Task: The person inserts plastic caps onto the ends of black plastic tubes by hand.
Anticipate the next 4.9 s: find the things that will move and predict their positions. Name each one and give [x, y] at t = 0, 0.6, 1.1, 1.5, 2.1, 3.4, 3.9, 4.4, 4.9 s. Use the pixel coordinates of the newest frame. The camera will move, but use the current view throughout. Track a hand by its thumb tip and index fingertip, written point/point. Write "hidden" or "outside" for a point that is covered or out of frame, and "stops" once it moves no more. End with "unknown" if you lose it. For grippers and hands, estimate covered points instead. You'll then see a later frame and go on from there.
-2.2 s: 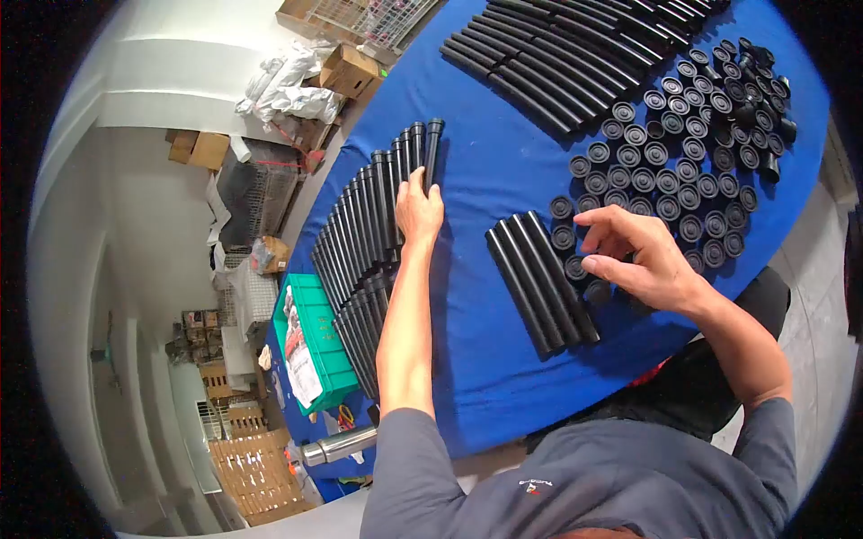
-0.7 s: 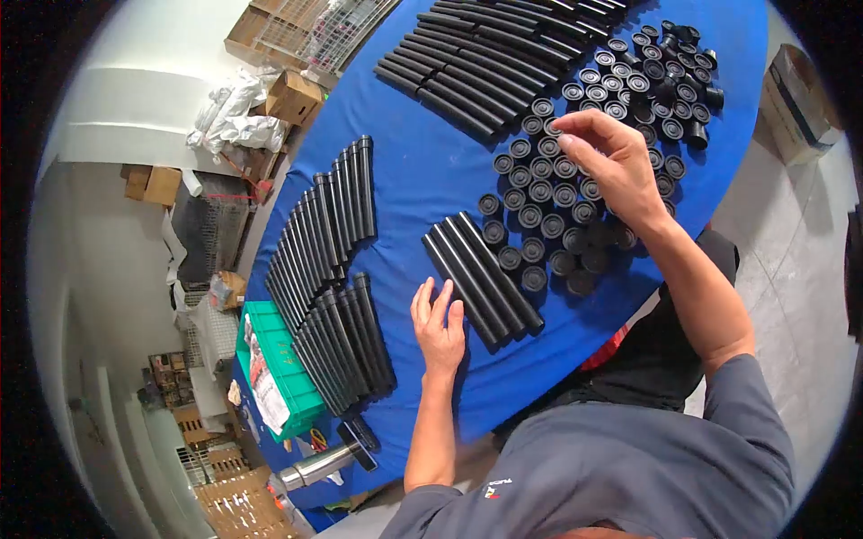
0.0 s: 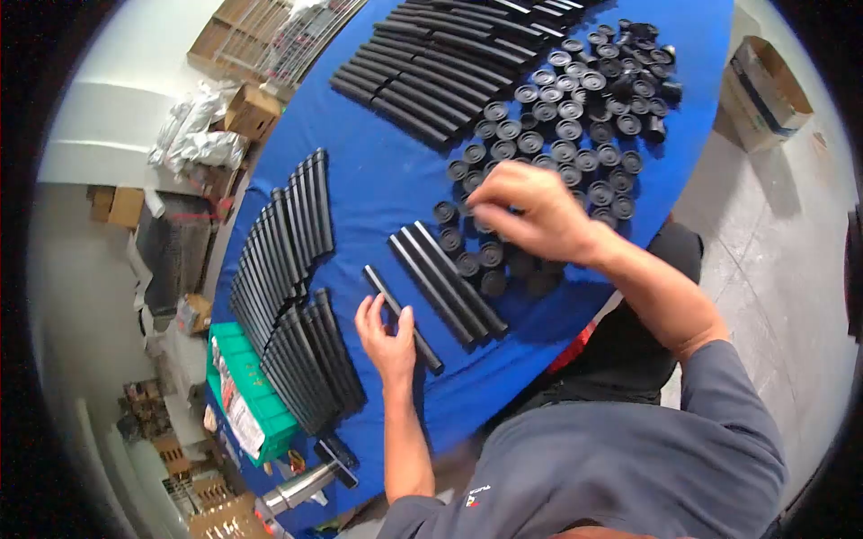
black plastic tube: [402, 318] [413, 325] [413, 325] [413, 325] [399, 320] [450, 380] [461, 364] stops
left hand: [405, 313]/[380, 298] [411, 263]/[391, 247] [389, 281]/[377, 268] [374, 313]/[362, 302] [412, 307]/[372, 293] [450, 397]/[441, 371] [415, 382]/[439, 382] [461, 388]/[445, 372] [455, 398]/[449, 375]
right hand: [483, 214]/[478, 204] [490, 193]/[486, 186] [593, 83]/[598, 38] [591, 88]/[593, 58] [474, 217]/[453, 210] [482, 394]/[455, 371] [477, 381]/[452, 363] [476, 379]/[447, 358] [477, 380]/[459, 364]

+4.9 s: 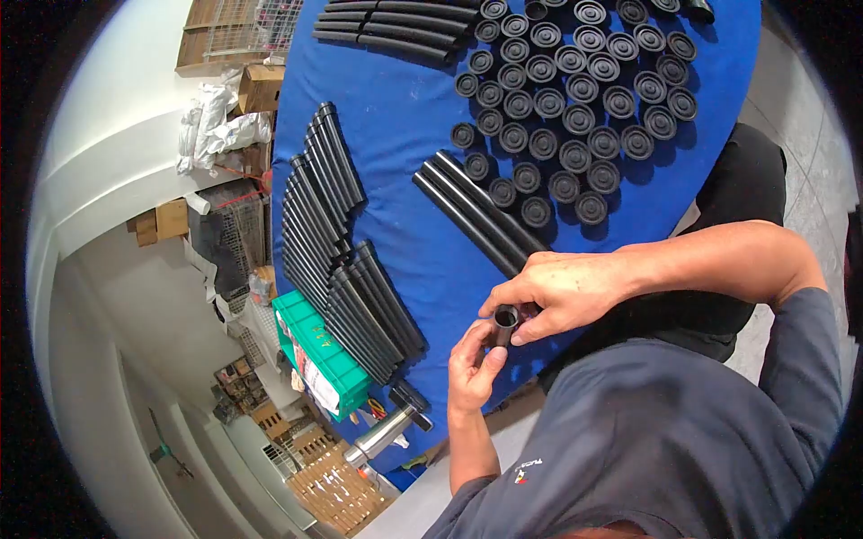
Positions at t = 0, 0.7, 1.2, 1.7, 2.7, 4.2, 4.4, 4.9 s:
black plastic tube: [503, 325] [432, 351] [475, 332] [495, 329] [459, 322] [451, 336] stops
black plastic cap: hidden hidden hidden hidden [506, 277] [488, 275] [493, 277] [514, 282]
left hand: [504, 351]/[498, 324] [410, 357]/[416, 333] [496, 362]/[502, 359] [512, 338]/[494, 322] [480, 323]/[455, 289] [489, 317]/[466, 277] [488, 321]/[470, 280] [487, 323]/[461, 291]
right hand: [519, 341]/[500, 320] [523, 366]/[485, 303] [513, 337]/[492, 312] [514, 341]/[488, 319] [470, 264]/[490, 279] [495, 295]/[471, 265] [503, 299]/[476, 271] [505, 320]/[481, 286]

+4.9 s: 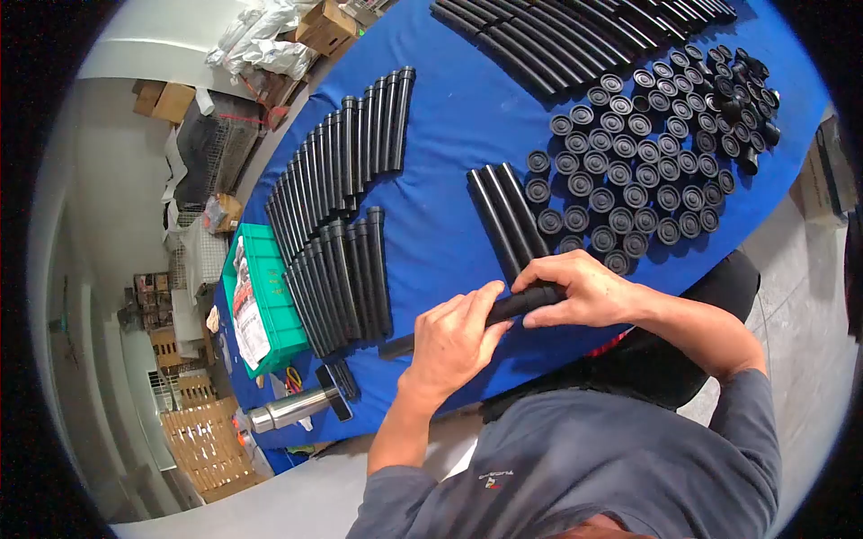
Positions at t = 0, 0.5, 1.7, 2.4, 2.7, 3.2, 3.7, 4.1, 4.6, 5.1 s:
black plastic tube: [475, 318] [474, 258] [479, 300] [488, 297] [496, 299] [491, 298] stops
black plastic cap: [552, 292] [575, 248] hidden hidden hidden hidden hidden hidden hidden hidden
left hand: [504, 323]/[500, 283] [512, 335]/[488, 307] [450, 315]/[457, 289] [456, 310]/[462, 283] [461, 311]/[461, 288] [459, 312]/[462, 286] [459, 317]/[459, 291] [455, 316]/[460, 288] stops
right hand: [531, 322]/[519, 286] [543, 262]/[540, 243] [531, 315]/[521, 295] [529, 311]/[524, 291] [531, 310]/[526, 283] [534, 312]/[523, 287] stops

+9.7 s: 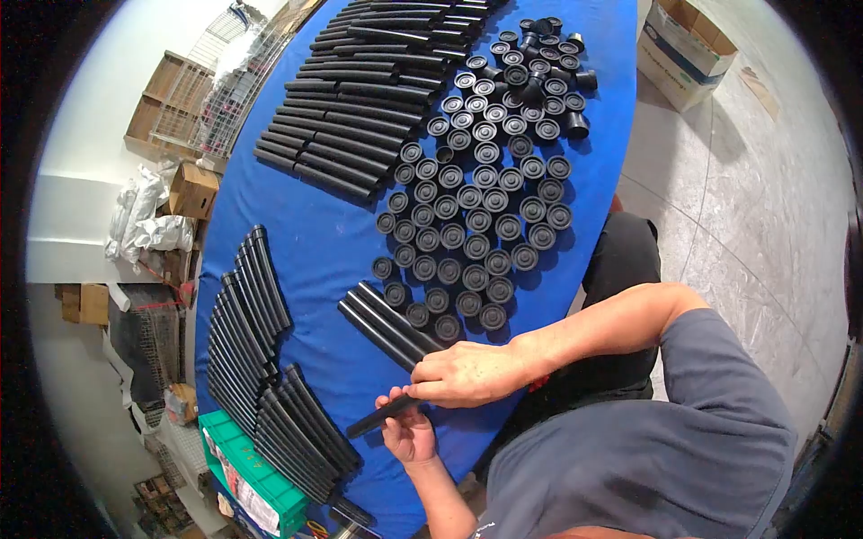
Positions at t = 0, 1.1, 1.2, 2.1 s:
black plastic tube: [398, 406] [398, 405] [395, 417] [321, 404]
black plastic cap: hidden [433, 353] [430, 351] [295, 364]
left hand: [388, 423]/[380, 399] [360, 453]/[374, 418] [358, 476]/[375, 434] [331, 406]/[312, 402]
right hand: [438, 406]/[413, 390] [421, 381]/[415, 376] [421, 379]/[416, 375] [410, 346]/[392, 318]

